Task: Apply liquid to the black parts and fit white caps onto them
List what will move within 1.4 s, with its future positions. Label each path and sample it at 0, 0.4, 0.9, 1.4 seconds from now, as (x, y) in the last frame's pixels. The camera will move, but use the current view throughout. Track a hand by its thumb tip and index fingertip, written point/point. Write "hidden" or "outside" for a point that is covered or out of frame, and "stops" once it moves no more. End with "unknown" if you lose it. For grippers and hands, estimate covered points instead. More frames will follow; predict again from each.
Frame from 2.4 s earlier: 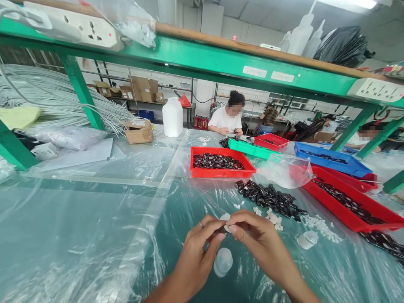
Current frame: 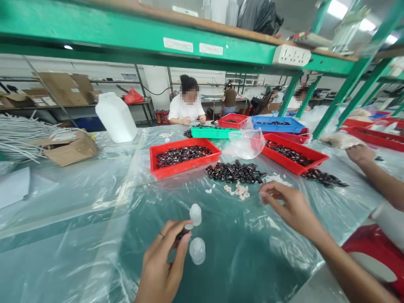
small white oval cap: (189, 227) (194, 233) hidden hidden
tiny white plastic insert: (261, 196) (196, 229) (191, 234) (184, 234)
right hand: (259, 193)/(260, 193) (199, 229)/(198, 231) (198, 236)/(192, 236) (191, 235)/(186, 237)

